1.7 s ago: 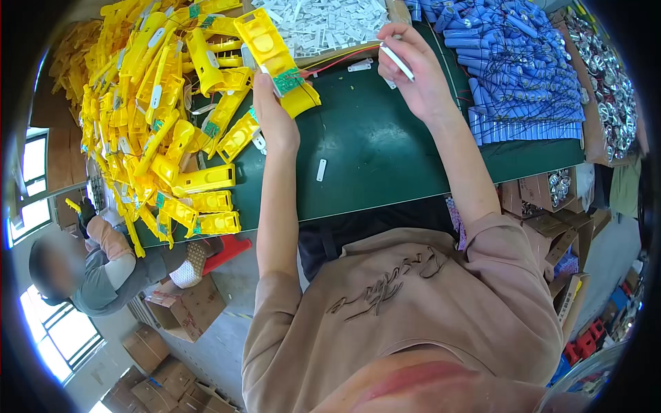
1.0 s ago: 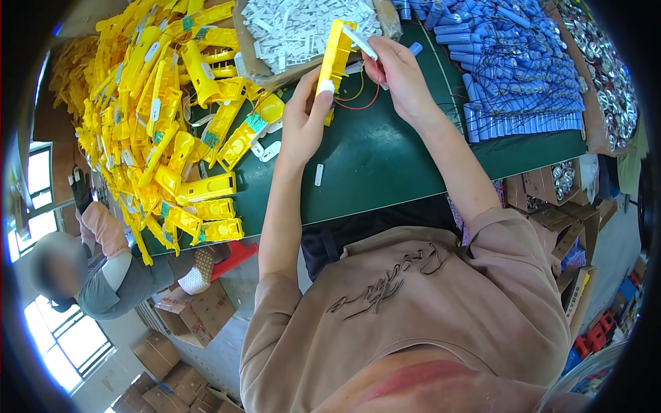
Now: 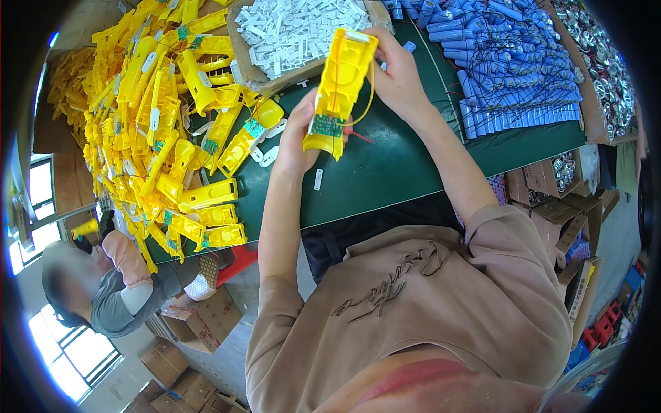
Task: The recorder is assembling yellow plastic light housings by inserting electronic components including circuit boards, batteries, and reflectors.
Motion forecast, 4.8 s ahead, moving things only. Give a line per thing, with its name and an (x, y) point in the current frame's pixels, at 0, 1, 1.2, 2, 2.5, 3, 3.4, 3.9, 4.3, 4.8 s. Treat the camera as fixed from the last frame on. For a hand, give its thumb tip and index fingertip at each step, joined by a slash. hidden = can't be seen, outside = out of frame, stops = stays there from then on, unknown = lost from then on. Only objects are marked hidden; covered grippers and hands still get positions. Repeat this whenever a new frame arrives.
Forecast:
yellow light housing with circuit board: (340, 91) (342, 87) (340, 80) (326, 68) (316, 70) (305, 71) (292, 74) (305, 69) (321, 69) (331, 71)
blue cylindrical battery: (407, 49) (407, 49) (407, 49) (407, 49) (407, 49) (407, 49) (407, 49) (398, 58) (401, 61) (335, 69)
left hand: (304, 99)/(334, 88) (320, 94)/(328, 67) (326, 95)/(329, 70) (330, 96)/(306, 65) (312, 90)/(300, 68) (306, 88)/(296, 68) (302, 91)/(295, 72) (307, 95)/(301, 68) (319, 95)/(313, 70) (326, 94)/(322, 69)
right hand: (359, 55)/(351, 39) (341, 64)/(336, 38) (337, 67)/(330, 45) (343, 64)/(341, 66) (326, 87)/(334, 89) (321, 101)/(330, 100) (319, 112)/(315, 103) (408, 56)/(406, 51) (398, 60)/(401, 53) (332, 59)/(330, 42)

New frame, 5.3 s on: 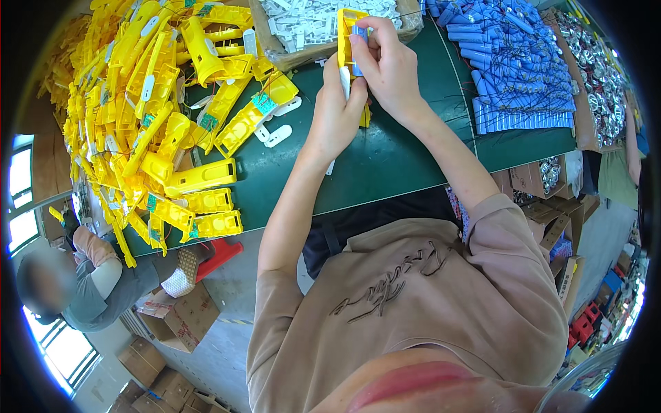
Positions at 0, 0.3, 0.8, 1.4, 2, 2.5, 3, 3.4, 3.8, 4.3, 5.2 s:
yellow light housing with circuit board: (351, 64) (344, 65) (327, 61) (385, 21) outside outside stops
yellow light housing with circuit board: (201, 50) (201, 50) (201, 50) (201, 50) (193, 39) (138, 40) (153, 71) (198, 51) (301, 34) (323, 48) (280, 39)
blue cylindrical battery: (358, 51) (348, 52) (327, 45) outside outside outside stops
left hand: (361, 78)/(351, 52) (354, 78)/(342, 55) (341, 72)/(329, 49) (339, 87)/(309, 45) (202, 54)/(184, 52) (96, 72)/(143, 24) (108, 102)/(153, 39) (195, 64)/(210, 38) (294, 65)/(295, 42) (296, 64)/(318, 54) (254, 62)/(278, 43)
right hand: (351, 43)/(358, 28) (348, 41)/(344, 14) (326, 43)/(320, 6) outside outside outside (300, 148)/(275, 131) outside outside/(300, 2) outside (278, 20)/outside

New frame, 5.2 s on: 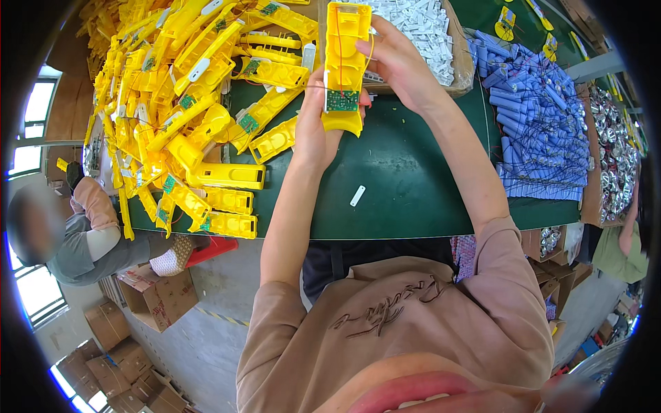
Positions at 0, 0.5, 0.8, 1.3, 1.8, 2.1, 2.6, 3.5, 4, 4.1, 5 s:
yellow light housing with circuit board: (345, 66) (332, 67) (333, 63) (323, 69) (305, 69) (298, 70) (291, 78) (304, 79) (298, 71) (295, 75) (333, 73)
left hand: (315, 80)/(340, 68) (308, 80)/(328, 60) (321, 85)/(314, 57) (318, 80)/(312, 57) (302, 83)/(288, 58) (293, 79)/(288, 59) (275, 80)/(281, 60) (285, 83)/(286, 59) (303, 81)/(294, 61) (299, 84)/(293, 65) (343, 98)/(330, 64)
right hand: (351, 49)/(346, 21) (351, 44)/(343, 42) (346, 51)/(347, 50) (334, 65)/(340, 67) (317, 91)/(326, 88) (314, 97)/(321, 91) (314, 100)/(319, 91) (317, 86)/(330, 86) (321, 101)/(323, 94) (323, 110)/(323, 105) (395, 64)/(386, 63)

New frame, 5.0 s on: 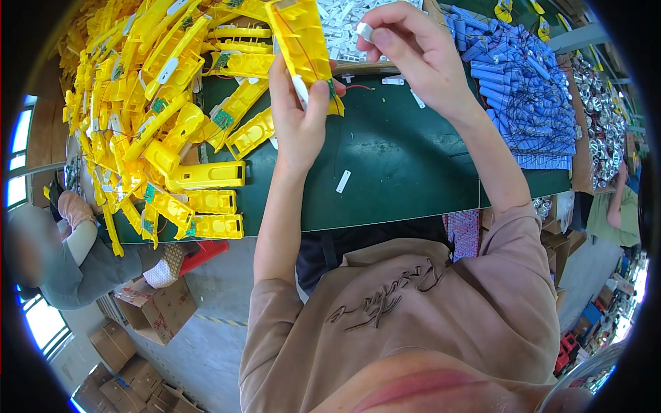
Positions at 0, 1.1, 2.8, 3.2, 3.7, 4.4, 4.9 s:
yellow light housing with circuit board: (306, 54) (324, 66) (357, 79) stops
blue cylindrical battery: hidden hidden hidden (455, 34) (469, 48) (375, 68) (377, 72)
left hand: (319, 80)/(302, 47) (337, 81)/(323, 50) (350, 93)/(352, 65) (351, 93)/(353, 64) unknown
right hand: (372, 39)/(362, 40) (369, 31)/(366, 23) (452, 41)/(458, 47) (443, 51)/(455, 50) (473, 54)/(471, 45) (370, 60)/(367, 42) (370, 53)/(371, 41)

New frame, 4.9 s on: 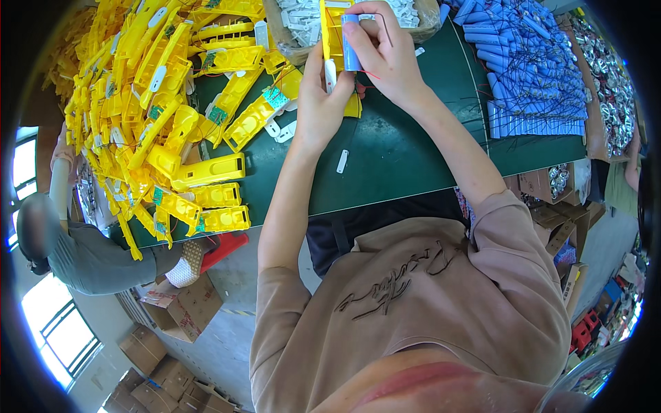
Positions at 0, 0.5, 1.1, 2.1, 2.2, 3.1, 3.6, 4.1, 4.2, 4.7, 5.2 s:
yellow light housing with circuit board: (339, 57) (338, 58) (327, 51) outside outside outside stops
yellow light housing with circuit board: (229, 59) (229, 59) (229, 59) (220, 31) (212, 21) (288, 11) (346, 17) (400, 42) (409, 59) (432, 59) (429, 91)
blue cylindrical battery: (351, 43) (341, 48) (328, 38) hidden hidden hidden outside stops
left hand: (347, 70)/(339, 38) (348, 72)/(334, 37) (340, 66)/(331, 36) (213, 65)/(206, 30) (205, 45)/(187, 17) (195, 9)/outside (283, 36)/(298, 27) (380, 83)/(375, 49) (394, 98)/(387, 58) (411, 95)/(418, 88) (414, 99)/(422, 100)
right hand: (348, 27)/(347, 16) (343, 34)/(336, 2) (337, 33)/outside outside outside (402, 70)/(325, 82) (497, 42)/(453, 24) (424, 18)/(411, 39) (427, 22)/(422, 49) (452, 29)/(431, 25) outside

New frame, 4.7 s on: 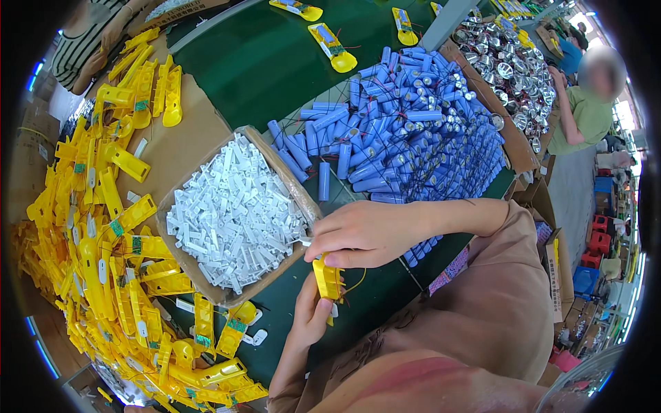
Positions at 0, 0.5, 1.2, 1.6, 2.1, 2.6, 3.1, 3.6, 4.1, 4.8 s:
yellow light housing with circuit board: (327, 281) (339, 280) (332, 280) (332, 284) (284, 309) (267, 370) (280, 326) (281, 301) (272, 298) (282, 301)
yellow light housing with blue battery: (404, 27) (394, 17) (383, 7) (383, 5) (367, 100) (365, 292) (344, 292) (326, 272) (325, 272) (250, 360)
left hand: (326, 298)/(330, 272) (330, 302)/(338, 278) (326, 301)/(333, 279) (326, 306)/(332, 284) (283, 332)/(289, 292) (283, 397)/(254, 344) (290, 338)/(267, 320) (287, 315)/(265, 298) (282, 311)/(258, 298) (210, 342)/(223, 311)
right hand: (331, 266)/(313, 257) (392, 21)/(396, 16) (391, 25)/(399, 15) (385, 21)/(397, 14) (394, 140)/(392, 93) (374, 296)/(375, 263) (354, 297)/(356, 277) (335, 292)/(337, 264) (335, 292)/(334, 263) (300, 348)/(272, 327)

